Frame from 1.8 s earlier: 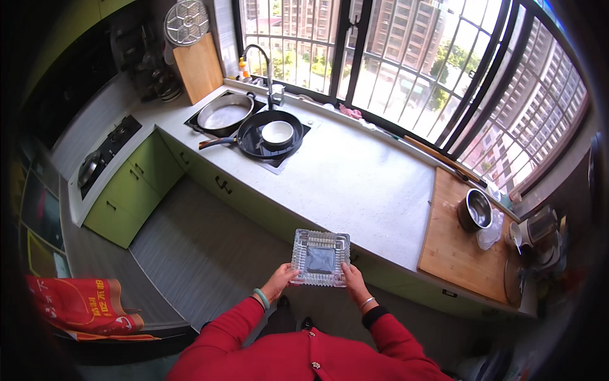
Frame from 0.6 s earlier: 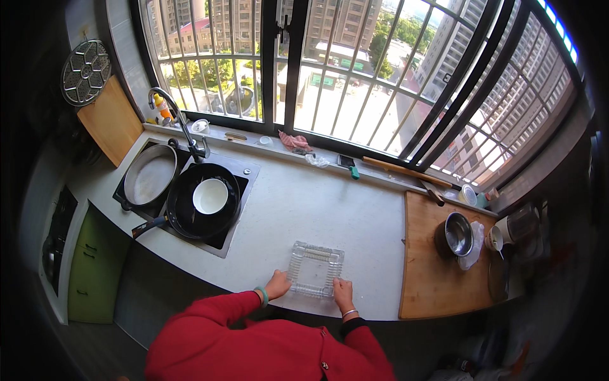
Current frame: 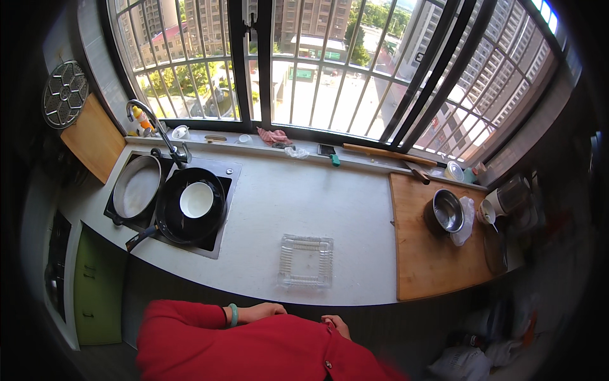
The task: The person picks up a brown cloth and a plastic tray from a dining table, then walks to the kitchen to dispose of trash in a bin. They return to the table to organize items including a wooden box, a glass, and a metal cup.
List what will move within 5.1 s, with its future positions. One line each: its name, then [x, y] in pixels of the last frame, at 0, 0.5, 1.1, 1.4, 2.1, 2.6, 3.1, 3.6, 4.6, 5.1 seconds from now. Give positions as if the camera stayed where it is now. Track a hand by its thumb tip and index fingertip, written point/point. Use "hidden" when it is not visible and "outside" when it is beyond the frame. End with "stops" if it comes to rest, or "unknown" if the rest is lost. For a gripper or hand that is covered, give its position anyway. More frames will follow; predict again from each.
left hand: [284, 321]/[286, 320] [319, 350]/[317, 354] outside outside unknown
right hand: [327, 320]/[324, 317] [353, 360]/[351, 360] outside outside unknown

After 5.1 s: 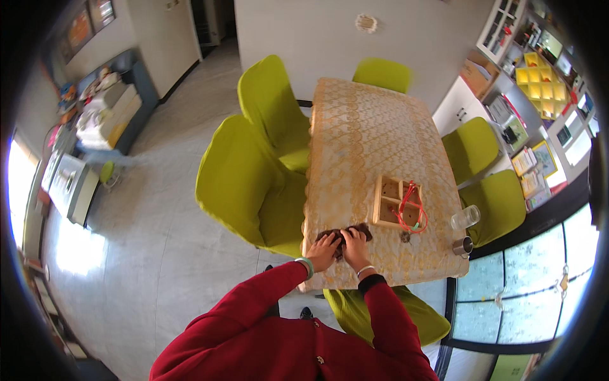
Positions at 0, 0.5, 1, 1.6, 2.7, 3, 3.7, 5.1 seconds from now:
brown cloth: [343, 237] [345, 218] [330, 232] [330, 232] [330, 175] [329, 306] [352, 219] [346, 254]
wooden compartment box with red cord: [399, 204] [399, 204] [399, 204] [399, 204] [399, 204] [399, 204] [399, 204] [389, 147]
small white object: hidden hidden [340, 160] [377, 176] [391, 190] [391, 190] [391, 190] [386, 139]
left hand: [333, 257]/[340, 238] [338, 214]/[349, 204] [334, 162]/[334, 161] [370, 175]/[372, 174] [325, 173]/[326, 169] [326, 275]/[341, 274] [344, 216]/[344, 213] [370, 152]/[368, 155]
right hand: [347, 243]/[343, 231] [350, 209]/[352, 202] [338, 168]/[343, 167] [372, 185]/[375, 185] [332, 175]/[334, 166] [332, 280]/[329, 280] [350, 222]/[354, 210] [380, 172]/[381, 174]

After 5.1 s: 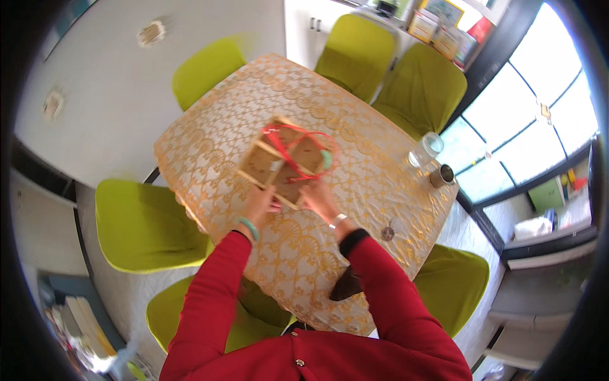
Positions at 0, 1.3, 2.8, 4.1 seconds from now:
brown cloth: [346, 285] [346, 285] [326, 257] [384, 245]
wooden compartment box with red cord: [285, 162] [260, 163] stops
small dark round trinket: [387, 233] [385, 233] [249, 218] [249, 218]
left hand: [272, 188]/[273, 189] [379, 238]/[377, 231] [329, 270]/[325, 258] [370, 269]/[376, 264]
right hand: [302, 197]/[304, 197] [392, 231]/[396, 227] [330, 264]/[330, 249] [381, 260]/[383, 249]

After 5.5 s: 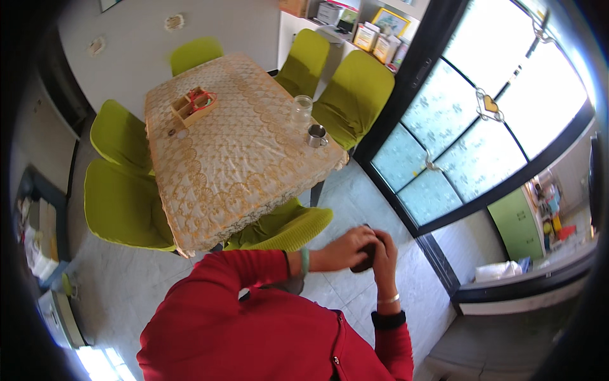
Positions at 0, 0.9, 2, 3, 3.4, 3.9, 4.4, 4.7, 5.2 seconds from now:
brown cloth: [364, 255] [280, 159] [280, 159] [280, 159] [280, 159] [280, 159] [280, 113] [275, 110] [340, 130]
clear glass jar: [302, 109] [302, 109] [209, 120] stops
metal cup: [317, 136] [317, 136] [317, 136] [317, 141] [258, 111] [236, 115] stops
left hand: [364, 255]/[377, 242] [304, 128]/[279, 113] [221, 132]/[200, 124] [326, 152]/[304, 141] [266, 123]/[247, 117] [263, 150]/[250, 145] [276, 125]/[270, 113] [272, 115]/[270, 109] [337, 135]/[334, 134]
right hand: [377, 241]/[372, 234] [306, 113]/[308, 92] [219, 127]/[205, 113] [322, 143]/[315, 141] [264, 111]/[258, 112] [265, 134]/[260, 134] [283, 115]/[275, 110] [280, 112]/[275, 108] [340, 124]/[337, 126]

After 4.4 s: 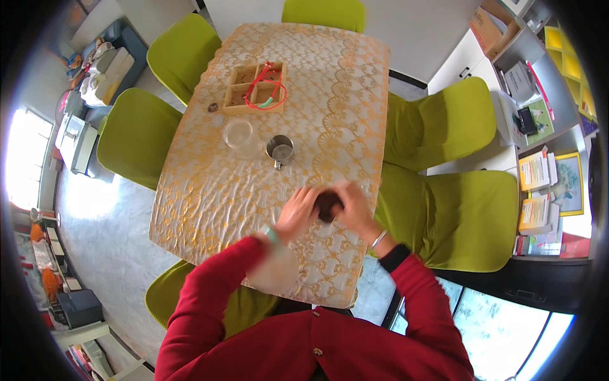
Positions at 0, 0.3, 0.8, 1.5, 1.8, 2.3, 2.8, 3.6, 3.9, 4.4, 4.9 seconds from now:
brown cloth: [327, 205] [347, 170] [380, 279] [399, 317] [360, 197] [330, 256] [305, 277] [301, 299] [306, 252] stops
left hand: [313, 209]/[319, 190] [336, 175]/[342, 164] [366, 284]/[368, 275] [393, 318]/[390, 311] [354, 210]/[353, 200] [324, 267]/[325, 254] [302, 289]/[301, 278] [292, 304]/[301, 293] [311, 281]/[315, 262] [370, 265]/[363, 256] [350, 253]/[347, 253]
right hand: [334, 204]/[329, 190] [355, 175]/[352, 165] [385, 274]/[381, 269] [399, 304]/[396, 301] [372, 201]/[368, 194] [336, 249]/[333, 244] [312, 284]/[313, 274] [318, 310]/[316, 299] [346, 262]/[342, 248] [389, 193]/[385, 190] [371, 166]/[372, 165]

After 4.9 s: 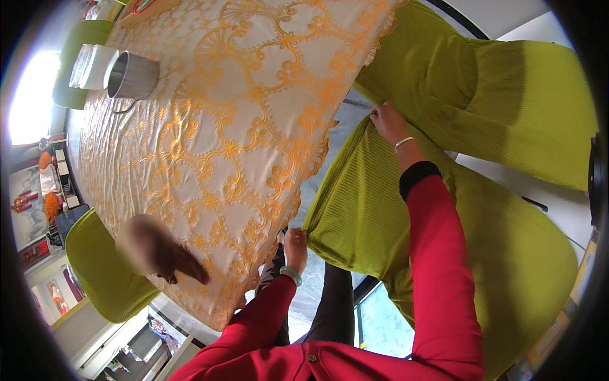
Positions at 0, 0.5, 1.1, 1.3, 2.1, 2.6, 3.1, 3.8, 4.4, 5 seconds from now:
chair with green cover: [457, 238] [457, 238] [457, 238] [457, 238] [457, 238] [457, 238] [457, 238] [457, 238] [457, 238] [456, 263]
left hand: [302, 232]/[299, 230] [314, 216]/[317, 213] [312, 195]/[307, 186] [333, 189]/[322, 173] [331, 185]/[321, 173] [330, 183]/[322, 172] [308, 180]/[312, 186] [331, 182]/[323, 168] [334, 219]/[326, 192] [374, 321]/[373, 293]
right hand: [373, 113]/[376, 114] [367, 112]/[372, 112] [404, 182]/[403, 178] [399, 197]/[400, 194] [321, 249]/[323, 247] [360, 273]/[355, 274] [376, 267]/[379, 259] [392, 213]/[406, 200] [408, 258]/[428, 243] [484, 358]/[494, 352]

